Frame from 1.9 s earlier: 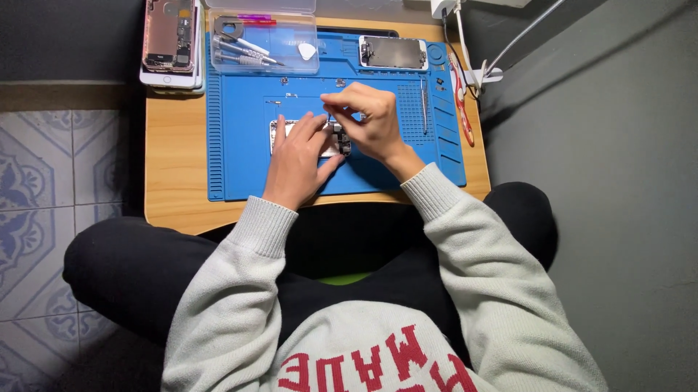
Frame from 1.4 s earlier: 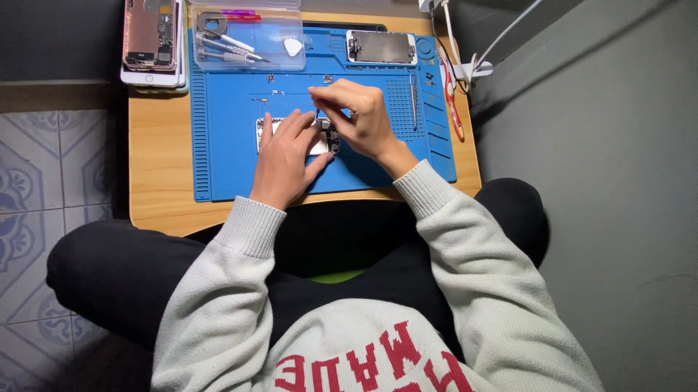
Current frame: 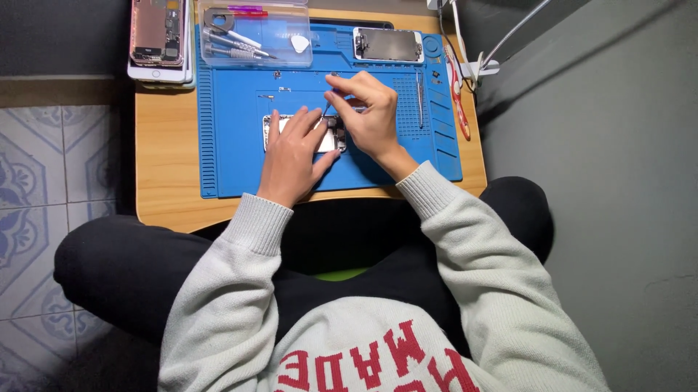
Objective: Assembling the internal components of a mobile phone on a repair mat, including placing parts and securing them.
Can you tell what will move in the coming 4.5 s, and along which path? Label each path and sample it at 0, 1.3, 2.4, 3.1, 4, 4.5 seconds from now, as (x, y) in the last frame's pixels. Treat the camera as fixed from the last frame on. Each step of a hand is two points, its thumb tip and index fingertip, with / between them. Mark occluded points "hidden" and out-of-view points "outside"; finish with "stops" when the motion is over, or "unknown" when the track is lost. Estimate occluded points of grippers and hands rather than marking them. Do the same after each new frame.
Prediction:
right hand: (327, 94)/(324, 78) (319, 100)/(322, 88) (322, 94)/(320, 91) (323, 101)/(312, 95) (323, 99)/(318, 90) (326, 93)/(325, 89)

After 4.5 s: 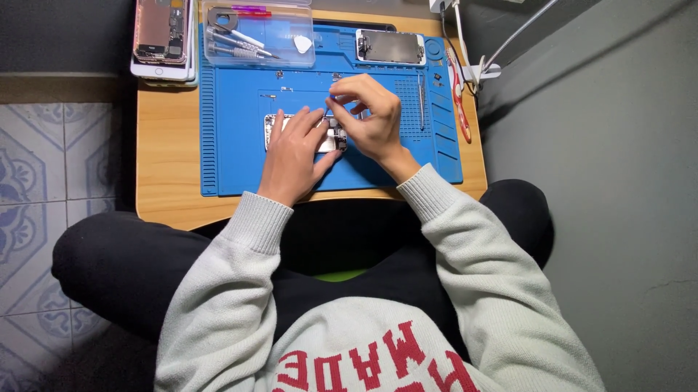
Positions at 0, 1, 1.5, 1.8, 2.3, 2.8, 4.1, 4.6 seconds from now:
right hand: (328, 95)/(328, 91) (329, 101)/(332, 96) (331, 96)/(326, 86) (327, 99)/(322, 89) (327, 99)/(320, 87) (331, 97)/(325, 80) (329, 100)/(319, 86) (332, 97)/(322, 74)

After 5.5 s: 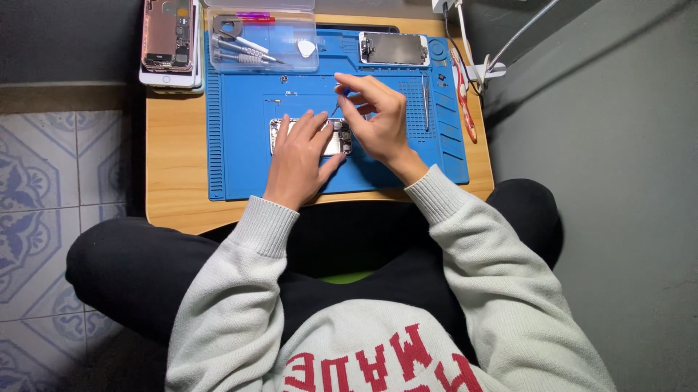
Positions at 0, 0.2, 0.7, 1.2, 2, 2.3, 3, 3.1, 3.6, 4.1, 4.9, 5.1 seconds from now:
small blue screwdriver: (340, 96) (335, 99) (337, 100) (351, 99) (349, 102) (352, 101) (353, 73) (331, 67) (263, 24) (259, 32) stops
left hand: (343, 154)/(331, 128) (343, 153)/(330, 127) (344, 154)/(331, 127) (340, 148)/(333, 119) (336, 141)/(334, 141) (335, 141)/(333, 143) (337, 143)/(327, 147) (337, 142)/(329, 146) (325, 123)/(317, 132) (319, 119)/(319, 115) (333, 136)/(328, 136) (324, 136)/(323, 135)
right hand: (341, 94)/(333, 73) (336, 99)/(328, 80) (337, 99)/(329, 79) (341, 105)/(340, 78) (339, 109)/(341, 84) (342, 107)/(345, 80) (335, 73)/(340, 71) (323, 67)/(324, 64) (259, 25)/(255, 14) (269, 21)/(269, 18) (407, 100)/(416, 92) (418, 98)/(427, 93)

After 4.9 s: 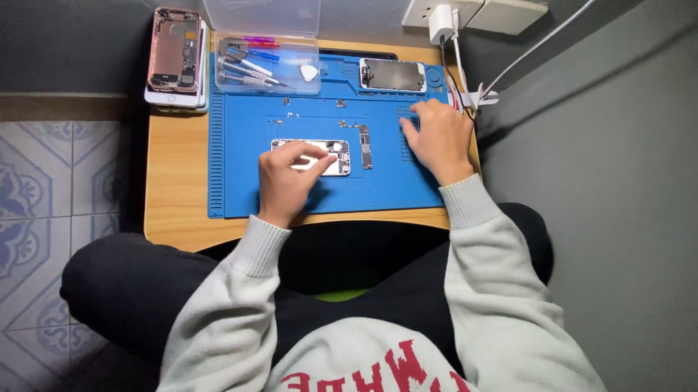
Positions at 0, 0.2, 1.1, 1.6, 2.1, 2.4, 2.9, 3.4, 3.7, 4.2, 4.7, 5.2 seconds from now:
curved metal tweezers: (420, 119) (420, 119) hidden hidden (408, 110) (412, 107) (426, 105) (428, 109) (405, 126) (390, 133) stops
left hand: (333, 155)/(327, 155) (324, 155)/(323, 154) (328, 162)/(331, 161) (328, 155)/(329, 137) (332, 162)/(330, 136) (333, 160)/(333, 140) (343, 167)/(347, 150) (338, 157)/(340, 137) (340, 159)/(338, 133) (342, 158)/(338, 134) (347, 162)/(343, 140) (346, 162)/(344, 141)
right hand: (406, 120)/(414, 113) (416, 118)/(425, 113) (421, 119)/(419, 111) (419, 121)/(418, 120) (412, 115)/(404, 102) (402, 109)/(405, 98) (421, 110)/(424, 114) (413, 109)/(402, 116) (393, 121)/(383, 123) (377, 139)/(369, 141) (372, 140)/(368, 146) (370, 141)/(365, 147)

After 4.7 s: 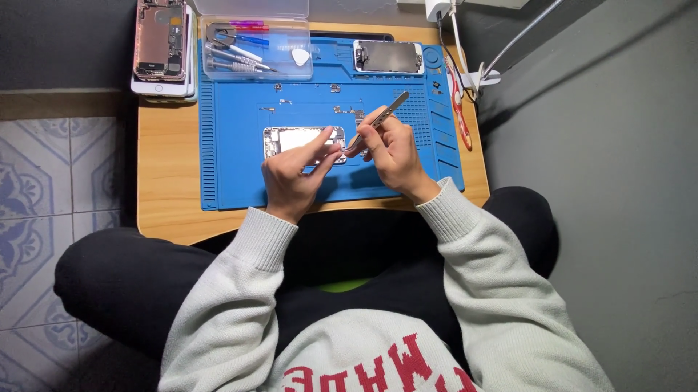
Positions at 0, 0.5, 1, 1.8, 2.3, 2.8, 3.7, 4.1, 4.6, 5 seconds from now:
curved metal tweezers: (377, 121) (375, 123) (373, 123) (373, 124) (373, 125) (407, 107) (420, 92) stops
left hand: (336, 151)/(331, 128) (336, 151)/(332, 129) (335, 151)/(334, 130) (337, 151)/(336, 131) (336, 153)/(340, 149) (332, 152)/(326, 144) (341, 162)/(326, 138) stops
right hand: (361, 126)/(357, 133) (359, 128)/(354, 135) (359, 128)/(354, 136) (360, 127)/(354, 136) (358, 128)/(354, 137) (389, 102)/(385, 112) (410, 86)/(405, 96) (411, 85)/(405, 94) stops

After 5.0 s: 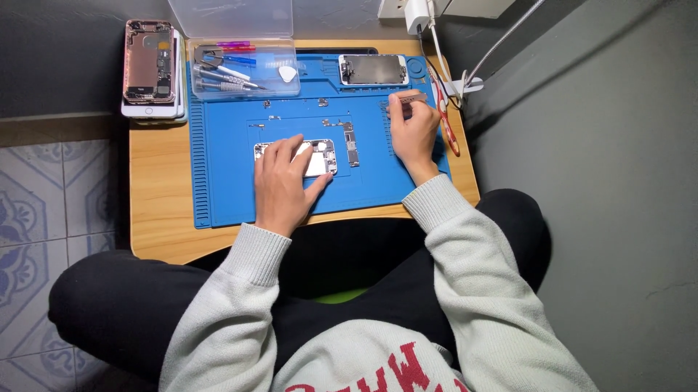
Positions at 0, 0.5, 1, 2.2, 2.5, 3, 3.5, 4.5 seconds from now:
curved metal tweezers: (406, 100) (437, 100) hidden (397, 121) stops
left hand: (328, 173)/(311, 151) (327, 173)/(313, 150) (329, 172)/(312, 149) (385, 193)/(386, 197) (379, 189)/(367, 240) (378, 177)/(370, 234) (362, 170)/(351, 169) (291, 169)/(325, 153)
right hand: (396, 94)/(391, 103) (426, 90)/(422, 85) (403, 108)/(403, 98) (355, 139)/(332, 197) (369, 172)/(343, 159) (369, 177)/(316, 154) (316, 173)/(305, 166) (295, 187)/(305, 194)

